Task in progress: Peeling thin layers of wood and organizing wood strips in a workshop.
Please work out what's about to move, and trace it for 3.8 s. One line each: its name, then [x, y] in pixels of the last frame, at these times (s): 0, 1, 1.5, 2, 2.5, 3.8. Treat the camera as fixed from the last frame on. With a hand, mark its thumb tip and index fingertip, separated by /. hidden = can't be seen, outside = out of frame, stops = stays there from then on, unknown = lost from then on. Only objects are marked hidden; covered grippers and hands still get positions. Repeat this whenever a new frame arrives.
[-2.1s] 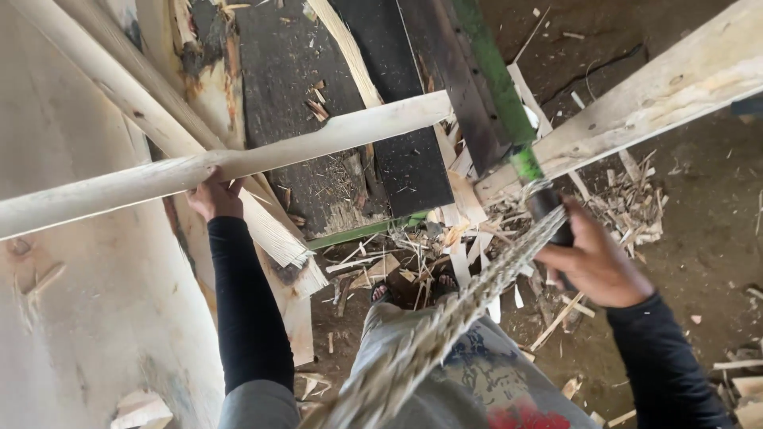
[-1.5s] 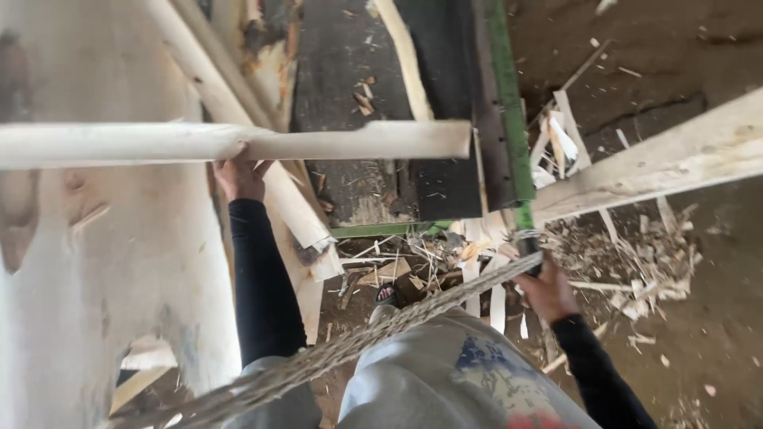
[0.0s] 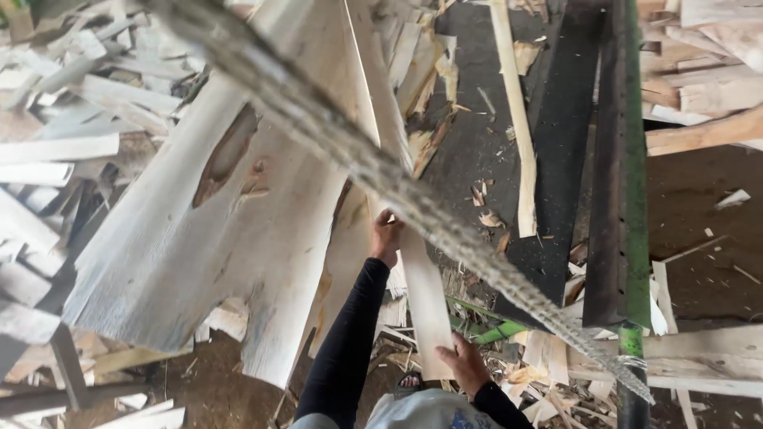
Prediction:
green cutter blade lever with handle: [622, 197] [643, 259] [655, 260] [645, 258] [608, 239] [611, 212]
long pale veneer strip: [387, 191] [353, 221] [402, 188] [400, 187] [349, 161] [369, 124]
bundle of pale veneer strips: [387, 107] [387, 107] [387, 107] [387, 107] [387, 107] [384, 140]
left hand: [399, 219]/[400, 213] [389, 241]/[392, 249] [421, 195]/[415, 186] [420, 197]/[417, 191] [402, 190]/[396, 181] [398, 235]/[386, 238]
right hand: [436, 347]/[441, 331] [649, 424]/[638, 378] [617, 411]/[632, 366] [604, 403]/[629, 373] [573, 380]/[586, 377] [398, 254]/[422, 236]

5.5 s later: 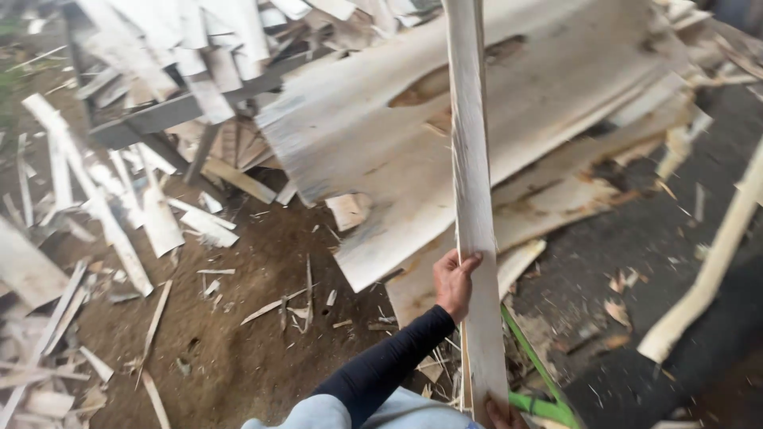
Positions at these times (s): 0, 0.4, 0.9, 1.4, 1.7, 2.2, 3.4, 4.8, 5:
long pale veneer strip: [473, 203] [221, 14] hidden hidden hidden hidden hidden hidden hidden
bundle of pale veneer strips: [472, 214] [221, 14] hidden hidden hidden hidden hidden hidden hidden
bark-stained veneer strip: hidden hidden hidden hidden hidden [575, 320] [722, 423] [565, 216] [567, 247]
left hand: [478, 255]/[479, 253] [208, 131]/[140, 117] [536, 334]/[547, 314] [538, 320]/[544, 322] [584, 328]/[589, 312] [597, 342]/[604, 319] [616, 350]/[619, 326] [523, 246]/[541, 232] [527, 280]/[539, 264]
right hand: [486, 396]/[493, 383] [345, 148]/[353, 124] [440, 343]/[435, 327] [443, 377]/[442, 367] [459, 387]/[457, 383] [471, 371]/[483, 382] outside [519, 425]/[512, 419] [497, 354]/[503, 339]

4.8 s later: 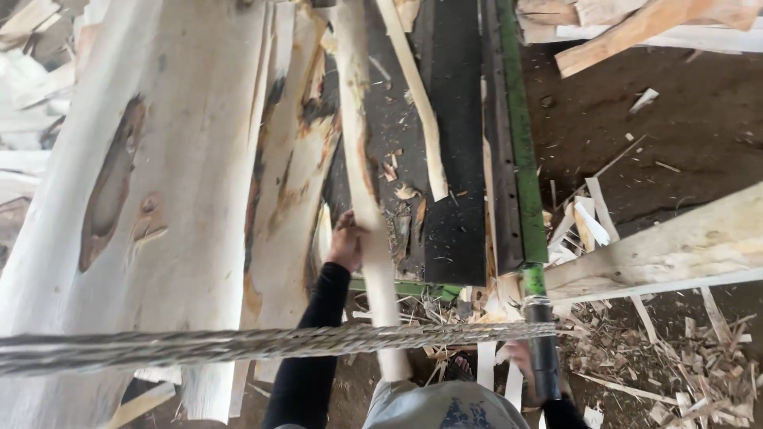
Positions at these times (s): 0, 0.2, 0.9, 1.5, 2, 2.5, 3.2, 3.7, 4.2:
green cutter blade lever with handle: [520, 167] [520, 167] [520, 167] [520, 167] [520, 167] [520, 167] [520, 167] [540, 220] [530, 209]
bark-stained veneer strip: [361, 179] [392, 191] [394, 168] [279, 189] [233, 288] [328, 246] [364, 275] [416, 234] [412, 228]
left hand: [367, 231]/[365, 205] [402, 240]/[397, 219] [380, 155]/[386, 156] [210, 180]/[201, 164] [83, 273]/[88, 258] [293, 271]/[300, 264] [328, 280]/[317, 273] [402, 233]/[396, 230] [412, 227]/[408, 226]
right hand: [515, 332]/[511, 328] [445, 314]/[439, 296] [521, 354]/[517, 341] [528, 340]/[526, 329] [497, 288]/[504, 298] [450, 307]/[444, 298] [449, 290]/[440, 288] [534, 357]/[542, 327] [536, 345]/[539, 320]

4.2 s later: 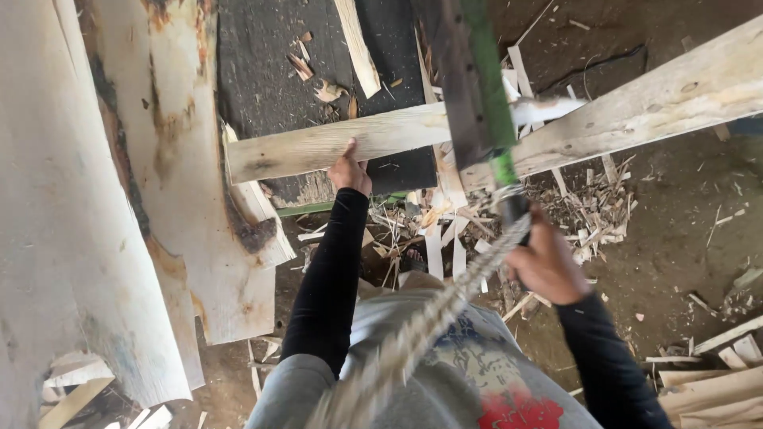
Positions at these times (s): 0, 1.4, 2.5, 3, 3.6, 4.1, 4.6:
green cutter blade lever with handle: [479, 95] [454, 108] [456, 93] [444, 86] [448, 91] [431, 103] [435, 94]
bark-stained veneer strip: [352, 141] [346, 142] [402, 108] [394, 63] [400, 59] [397, 69] [366, 67]
left hand: [352, 140]/[347, 140] [361, 218]/[347, 204] [400, 179]/[385, 167] [399, 137]/[381, 95] [392, 123]/[385, 80] [399, 118]/[390, 79] [382, 138]/[361, 95]
right hand: [499, 243]/[499, 216] [475, 259]/[481, 229] [485, 256]/[494, 198] [471, 243]/[493, 195] [477, 238]/[495, 191] [449, 237]/[466, 208] [445, 241]/[463, 207]

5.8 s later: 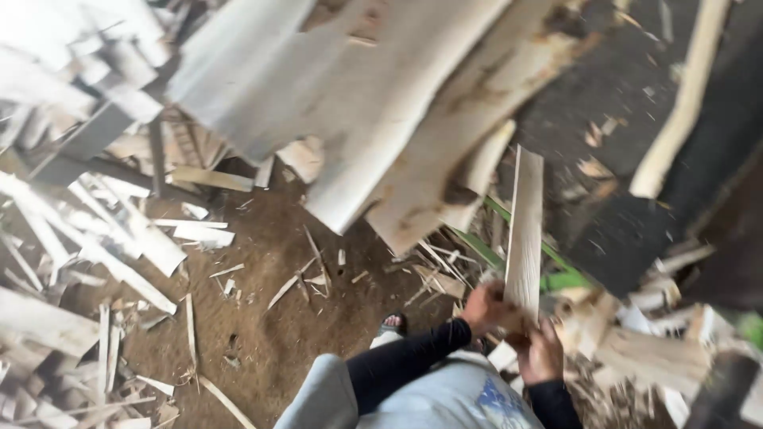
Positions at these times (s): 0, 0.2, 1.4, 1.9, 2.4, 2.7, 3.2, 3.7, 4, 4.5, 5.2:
green cutter blade lever with handle: [721, 280] [721, 280] [721, 280] [721, 280] [721, 280] [721, 280] [700, 303] [689, 304] [672, 282] [734, 282] [720, 290]
bark-stained veneer strip: [525, 236] [454, 160] hidden hidden hidden hidden hidden hidden hidden hidden hidden
narrow cream wood strip: [691, 89] [691, 89] [762, 67] [687, 194] [667, 189] [600, 183] [536, 162] [517, 155] [510, 120] [600, 161] [526, 176]
left hand: [515, 305]/[513, 292] [450, 243]/[454, 235] unknown
right hand: [529, 324]/[528, 311] [476, 255]/[474, 235] [633, 199]/[659, 198] [534, 342]/[540, 328] [544, 382]/[544, 371] [617, 373]/[629, 366] [616, 407]/[629, 387] [621, 407]/[614, 402] [564, 370]/[579, 371] [621, 391]/[622, 391] [609, 403]/[621, 399]

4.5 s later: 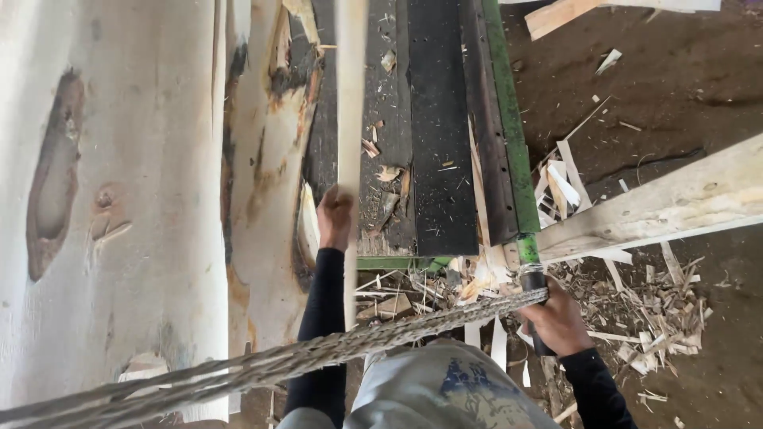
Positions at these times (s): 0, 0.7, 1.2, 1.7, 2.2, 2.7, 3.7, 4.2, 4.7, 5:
green cutter blade lever with handle: [504, 143] [504, 154] [520, 157] [490, 177] [499, 159] [500, 152] [499, 131] hidden hidden hidden
narrow cream wood strip: [349, 155] [311, 221] [276, 185] [276, 175] [379, 182] [404, 179] [364, 174] [166, 301] hidden hidden
left hand: [347, 198]/[340, 184] [325, 238]/[334, 243] [319, 182]/[319, 179] [323, 173]/[326, 170] [362, 188]/[377, 194] [448, 287]/[445, 281] [414, 274]/[409, 262] [267, 356]/[262, 351] outside [212, 390]/[214, 381]
right hand: [518, 297]/[523, 292] [526, 308]/[530, 294] [546, 314]/[544, 289] [493, 315]/[506, 302] [519, 314]/[523, 293] [515, 311]/[519, 291] [449, 306]/[442, 294] [338, 322]/[332, 317] outside [249, 376]/[247, 363]

